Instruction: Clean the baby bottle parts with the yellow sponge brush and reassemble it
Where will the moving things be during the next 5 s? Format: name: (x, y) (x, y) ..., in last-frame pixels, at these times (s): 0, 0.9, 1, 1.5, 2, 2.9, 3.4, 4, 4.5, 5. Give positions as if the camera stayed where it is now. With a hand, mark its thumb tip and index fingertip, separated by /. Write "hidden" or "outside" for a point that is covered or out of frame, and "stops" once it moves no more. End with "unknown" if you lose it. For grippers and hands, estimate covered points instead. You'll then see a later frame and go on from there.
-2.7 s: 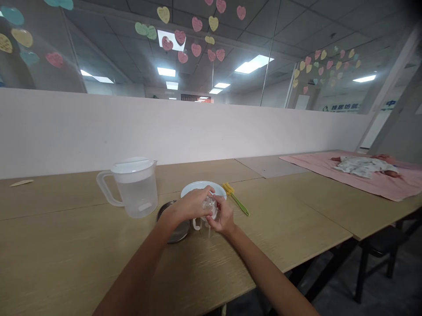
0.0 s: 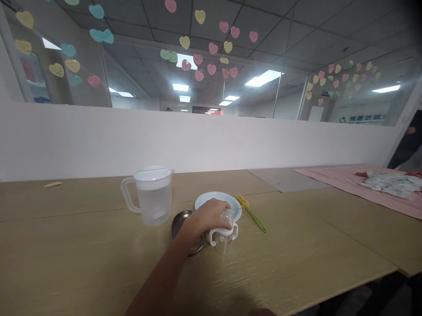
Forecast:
clear bottle cap: (226, 217) (226, 217) (225, 213) (231, 217) (215, 195) hidden hidden hidden hidden (215, 212)
white screw collar ring: (224, 228) (223, 228) (221, 229) (227, 230) (226, 224) (227, 223) (227, 224) (229, 224) (229, 220) (225, 193)
clear silicone nipple: hidden hidden hidden hidden (227, 217) (228, 216) (228, 217) (230, 217) (225, 204) (220, 191)
left hand: (231, 230)/(233, 212) (231, 230)/(232, 214) (231, 229)/(233, 215) (232, 227)/(237, 217) (224, 194)/(222, 191) (223, 211)/(226, 215) (231, 229)/(229, 224) (231, 214)/(226, 219) (230, 205)/(220, 218) (216, 191)/(221, 188)

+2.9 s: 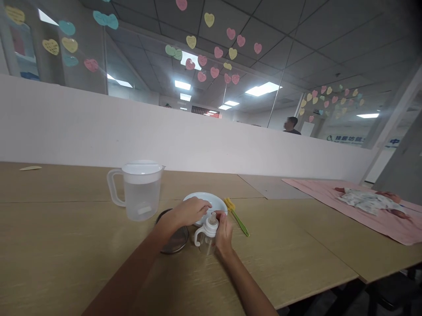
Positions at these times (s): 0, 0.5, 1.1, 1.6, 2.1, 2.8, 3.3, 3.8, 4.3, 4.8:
white screw collar ring: (211, 225) (211, 225) (213, 225) (214, 221) (213, 195) (200, 192) (198, 194) (204, 194) (221, 206) (230, 199)
clear silicone nipple: (213, 218) (213, 218) (214, 218) (211, 205) (208, 192) (199, 188) (197, 190) (202, 191) (215, 202) (207, 185)
bottle straw with white weight ball: hidden hidden hidden hidden (213, 221) (216, 212) (218, 211) (214, 206) stops
left hand: (208, 212)/(212, 216) (214, 230)/(213, 226) (216, 216)/(211, 220) (216, 207)/(205, 219) (204, 191)/(209, 190) (199, 187)/(199, 187) (199, 189)/(197, 189) (202, 191)/(206, 190) (219, 207)/(220, 203) (209, 185)/(207, 184)
right hand: (223, 215)/(212, 216) (224, 215)/(212, 216) (225, 215)/(212, 216) (225, 215)/(213, 215) (219, 217)/(213, 219) (232, 197)/(229, 201) (225, 199)/(226, 201) (219, 198)/(213, 203) (225, 201)/(214, 198) (232, 198)/(223, 192)

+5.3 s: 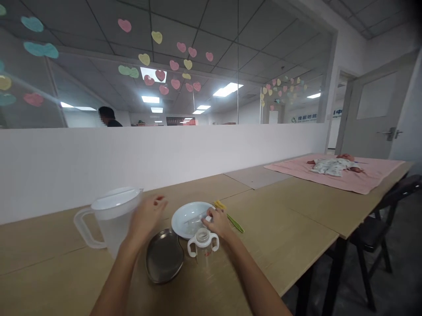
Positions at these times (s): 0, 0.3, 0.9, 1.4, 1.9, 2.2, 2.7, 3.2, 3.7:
white screw collar ring: (208, 219) (210, 223) (207, 225) (205, 226) (206, 224) (205, 225) stops
translucent pitcher with white lid: (117, 222) (117, 222) (124, 225) (151, 210) (146, 213) (149, 211) (167, 218) (164, 218) (129, 224)
left hand: (166, 201)/(165, 199) (109, 196)/(80, 194) (141, 206)/(91, 201) (169, 212)/(150, 181) (169, 215)/(162, 186) (172, 214)/(169, 185) (185, 227)/(184, 185) (179, 219)/(174, 185) (144, 204)/(118, 189)
right hand: (205, 220)/(208, 218) (208, 222)/(208, 224) (204, 220)/(207, 226) (204, 218)/(207, 224) (203, 217)/(207, 224) (204, 218)/(207, 224) (210, 210)/(211, 217) (224, 205)/(222, 207) (232, 216)/(233, 218)

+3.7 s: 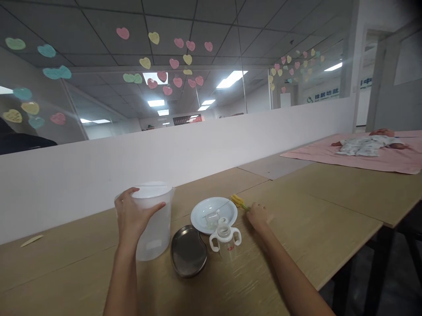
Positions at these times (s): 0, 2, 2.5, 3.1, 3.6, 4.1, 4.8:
yellow sponge brush with green handle: (247, 208) (272, 215) (244, 211) (243, 212) stops
left hand: (163, 202)/(138, 189) (160, 203)/(131, 195) (159, 205)/(131, 200) (162, 204)/(133, 201) (159, 199)/(101, 175) (210, 219)/(216, 216) (206, 220)/(213, 218)
right hand: (250, 208)/(252, 210) (280, 224)/(275, 218) (249, 222)/(249, 220) (247, 222)/(247, 221) stops

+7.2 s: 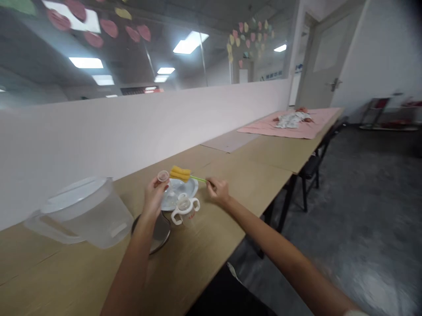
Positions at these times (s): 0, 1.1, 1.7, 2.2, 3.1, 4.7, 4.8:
bottle straw with white weight ball: (164, 179) (167, 172) (150, 185) (157, 184) (141, 204) hidden hidden
yellow sponge brush with green handle: (193, 176) (194, 166) (187, 177) (189, 181) stops
left hand: (171, 180)/(168, 176) (168, 172)/(167, 169) (157, 176)/(162, 179) (162, 176)/(165, 178) (148, 192)/(151, 196) unknown
right hand: (209, 183)/(205, 183) (213, 165)/(213, 164) (201, 180)/(198, 181) (205, 183)/(201, 185) (205, 184)/(206, 189) (206, 182)/(202, 183) (205, 182)/(202, 184)

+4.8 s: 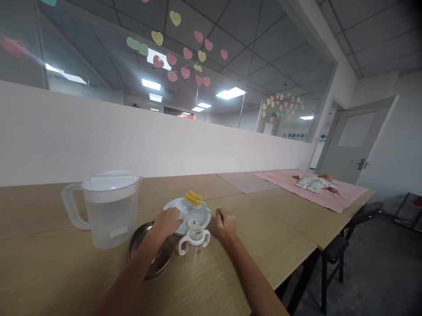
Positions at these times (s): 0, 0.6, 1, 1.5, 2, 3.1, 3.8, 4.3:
clear silicone nipple: hidden (185, 215) (183, 209) (183, 208) (180, 209) (190, 203) (168, 200) hidden
yellow sponge brush with green handle: (204, 205) (204, 206) (205, 205) (204, 205) (205, 206) (207, 210) (205, 216) (206, 212)
left hand: (182, 219)/(180, 220) (177, 220)/(184, 212) (180, 217)/(184, 207) (171, 216)/(187, 210) (183, 215)/(183, 205) (196, 209)/(199, 198) (173, 206)/(168, 195) (152, 237)/(159, 214)
right hand: (220, 214)/(215, 214) (219, 214)/(215, 215) (220, 213)/(216, 215) (220, 214)/(216, 216) (221, 213)/(217, 215) (223, 216)/(222, 224) stops

